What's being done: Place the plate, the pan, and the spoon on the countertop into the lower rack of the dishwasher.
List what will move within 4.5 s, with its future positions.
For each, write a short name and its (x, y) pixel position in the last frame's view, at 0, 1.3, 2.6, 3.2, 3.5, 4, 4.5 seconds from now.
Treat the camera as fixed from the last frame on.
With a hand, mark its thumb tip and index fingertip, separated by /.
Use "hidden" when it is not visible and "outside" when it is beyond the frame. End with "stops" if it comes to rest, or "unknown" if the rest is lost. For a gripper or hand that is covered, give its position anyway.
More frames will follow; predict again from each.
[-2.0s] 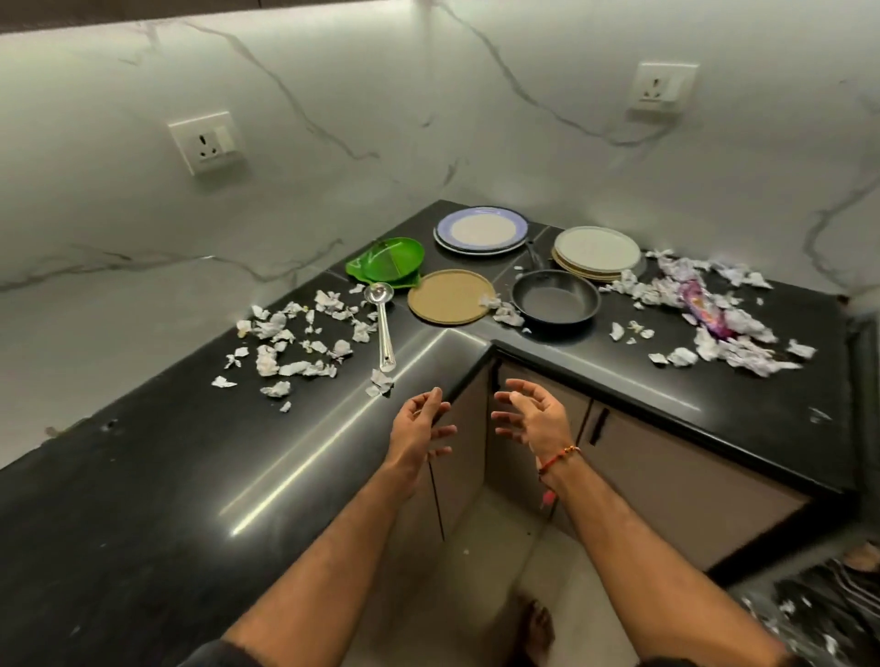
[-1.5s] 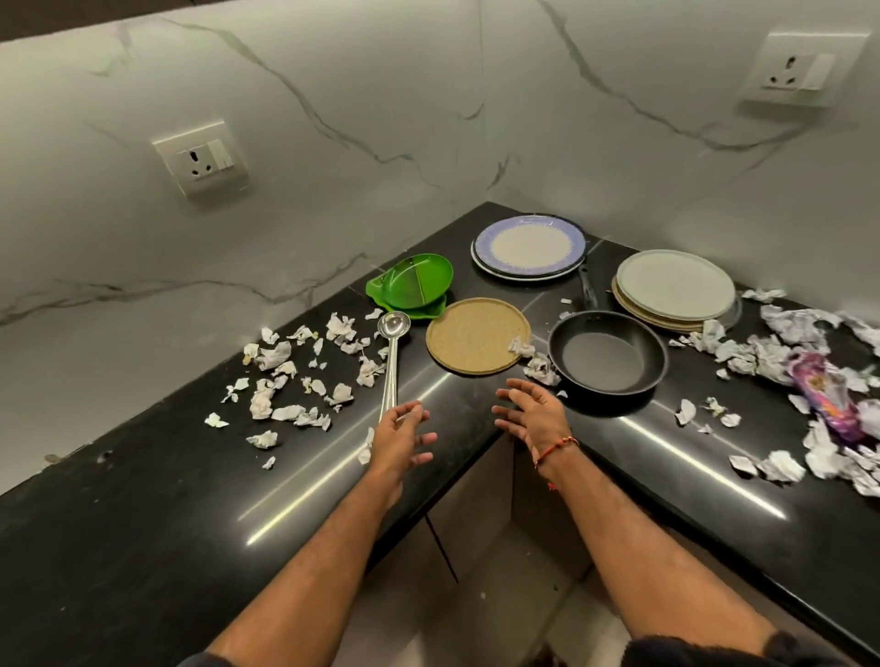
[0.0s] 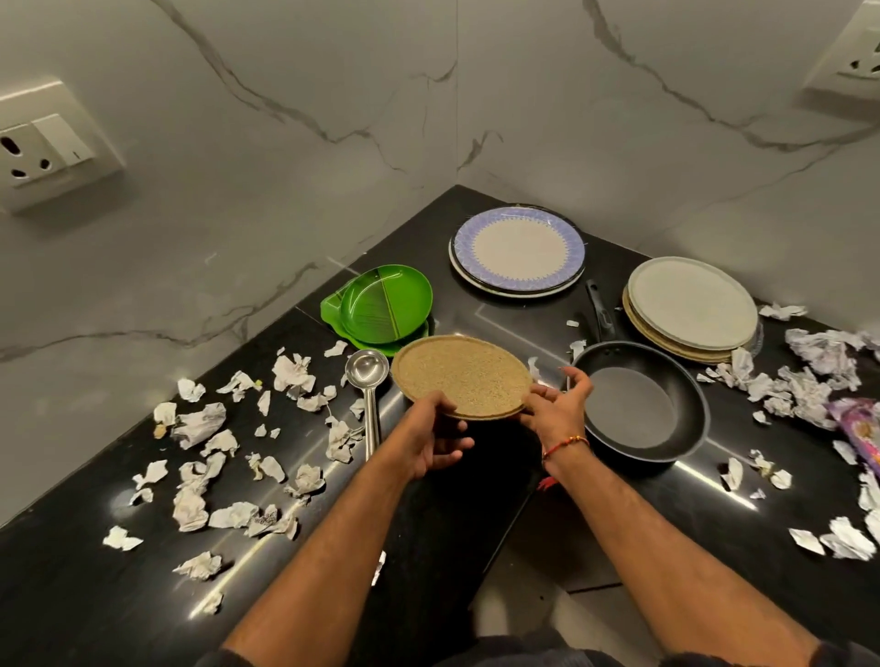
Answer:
tan speckled plate: (462, 377) outside outside outside outside outside outside
left hand: (451, 408)/(460, 418) outside outside outside outside outside outside
right hand: (520, 400)/(560, 369) outside outside outside outside outside outside

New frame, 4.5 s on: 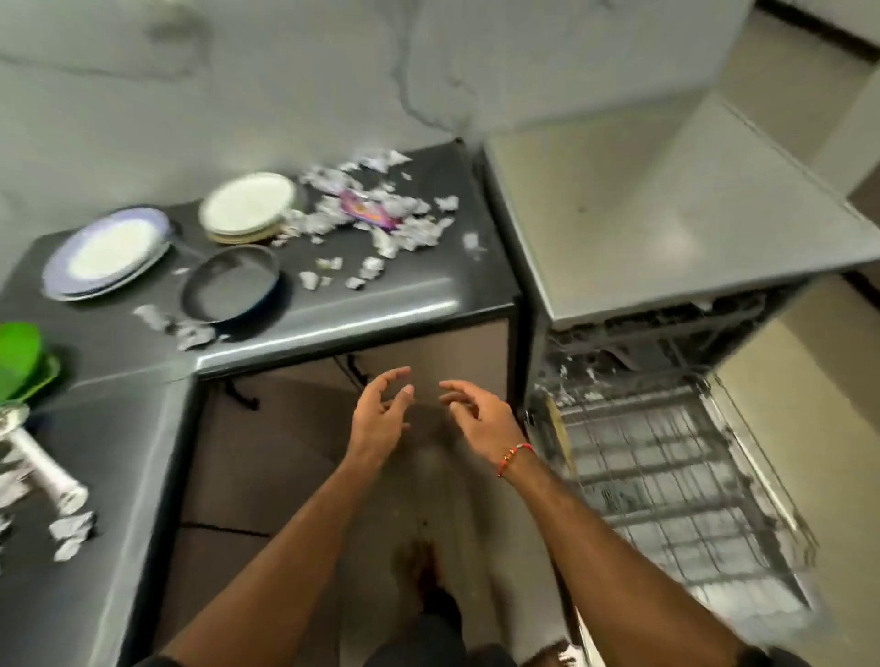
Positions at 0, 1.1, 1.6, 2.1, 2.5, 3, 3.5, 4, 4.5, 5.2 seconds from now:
blue and black frying pan: (230, 285) (194, 267) (352, 234) (810, 441) outside (736, 544) (727, 535) (724, 561) (718, 556) (726, 560)
left hand: (397, 389)/(396, 371) (206, 294)/(220, 280) (366, 240)/(370, 236) (714, 439)/(712, 406) (698, 560)/(717, 531) (635, 553)/(642, 546) (627, 547)/(643, 536) (625, 565)/(637, 556) (619, 567)/(628, 557) (606, 529)/(621, 509)
right hand: (446, 405)/(431, 386) (282, 324)/(272, 305) unknown

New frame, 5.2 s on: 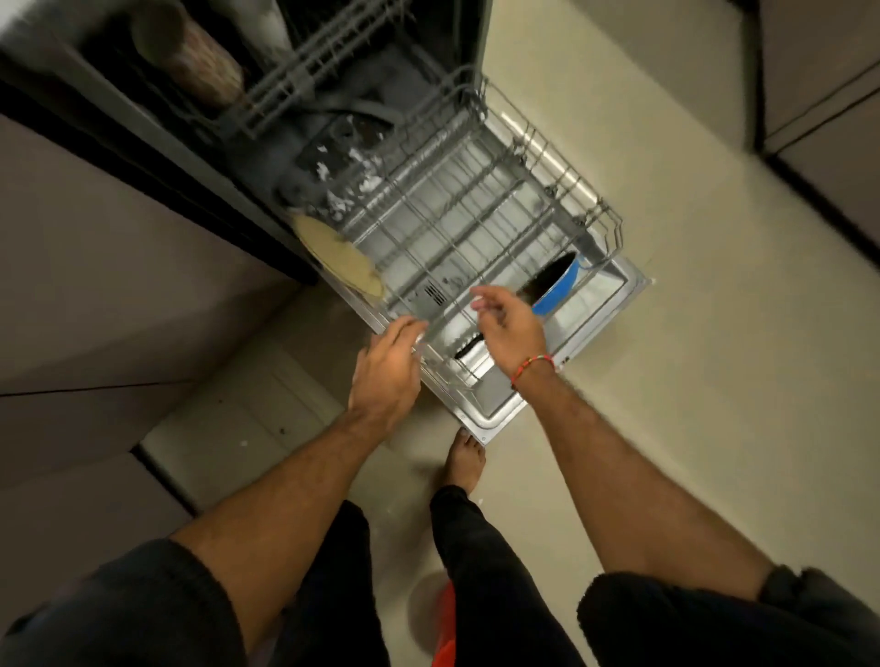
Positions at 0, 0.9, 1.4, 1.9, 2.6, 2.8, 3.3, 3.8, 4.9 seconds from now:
large steel spoon: outside outside outside outside outside outside (457, 262) (463, 271) (411, 284)
left hand: (407, 356)/(415, 321) outside outside outside outside outside (409, 294)/(418, 289) (439, 295)/(441, 288) (134, 329)/(144, 305)
right hand: (475, 311)/(463, 296) outside outside outside outside outside (465, 249)/(469, 249) (483, 269)/(482, 264) (197, 307)/(171, 301)

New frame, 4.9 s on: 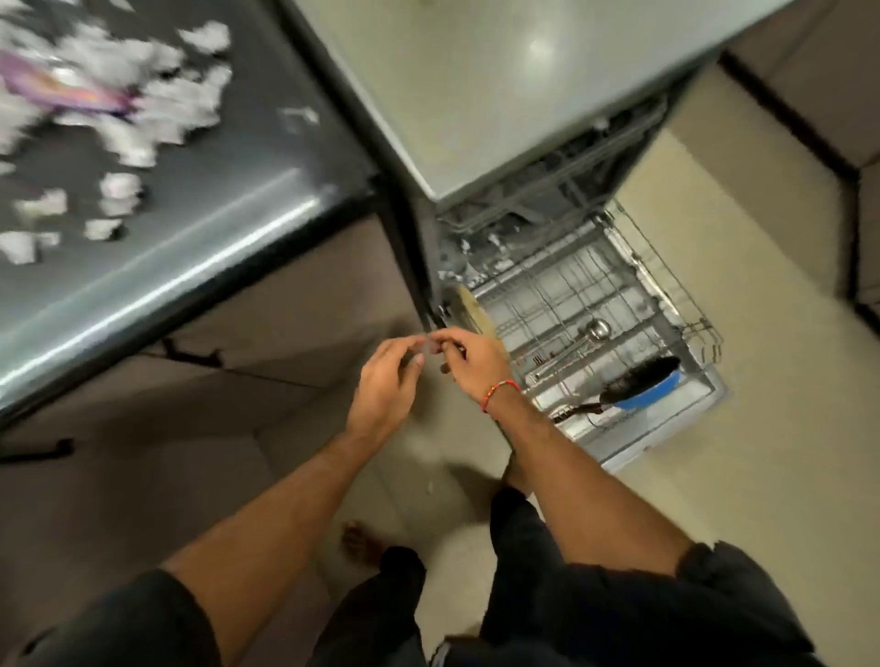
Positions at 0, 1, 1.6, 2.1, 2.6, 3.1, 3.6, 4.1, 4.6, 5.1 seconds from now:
round green plate: outside outside outside outside outside outside (323, 334) (492, 321) (500, 319) (490, 315)
left hand: (416, 358)/(421, 343) outside outside outside outside outside (220, 352)/(230, 295) (458, 272)/(462, 264) (486, 275)/(481, 285) (481, 277)/(473, 287)
right hand: (450, 352)/(432, 344) outside outside outside outside outside (378, 354)/(401, 317) (533, 349)/(543, 327) (526, 333)/(527, 343) (508, 326)/(510, 337)

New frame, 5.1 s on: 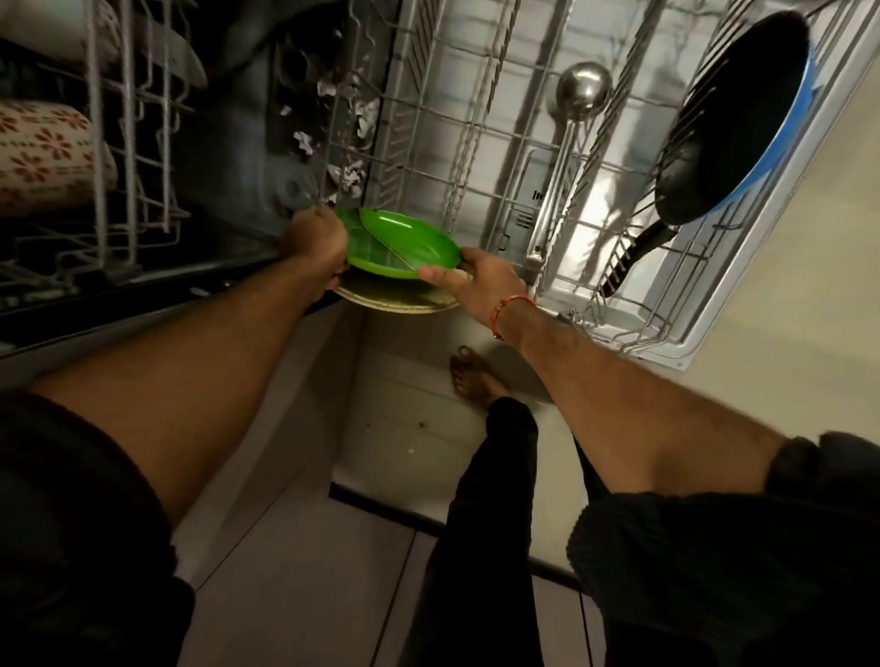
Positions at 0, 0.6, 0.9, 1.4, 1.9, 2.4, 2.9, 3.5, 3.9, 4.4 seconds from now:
round green plate: (393, 243) (414, 222) (413, 218) stops
left hand: (319, 211)/(332, 228) (355, 184)/(374, 210) (340, 161)/(354, 197) (264, 281)/(308, 286) unknown
right hand: (417, 265)/(445, 255) (451, 221)/(461, 249) (456, 226)/(478, 226) (393, 306)/(398, 291) outside outside outside outside outside outside

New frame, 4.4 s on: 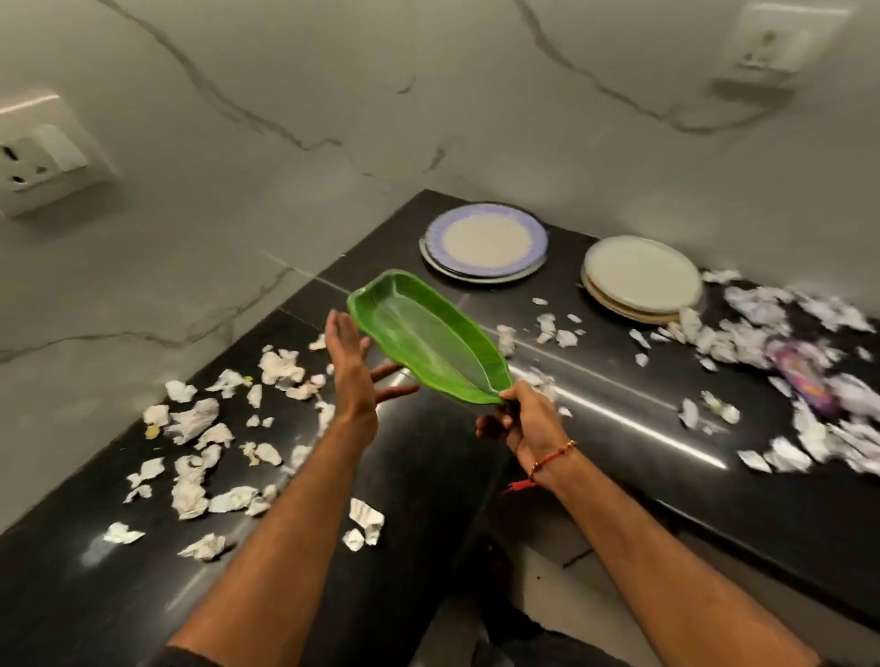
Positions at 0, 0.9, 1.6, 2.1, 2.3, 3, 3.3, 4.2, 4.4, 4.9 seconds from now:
green leaf-shaped plate: (429, 337) outside outside outside outside outside outside outside outside outside
left hand: (363, 316)/(363, 316) outside outside outside outside outside outside outside outside outside
right hand: (509, 405)/(502, 410) outside outside outside outside outside outside outside outside outside

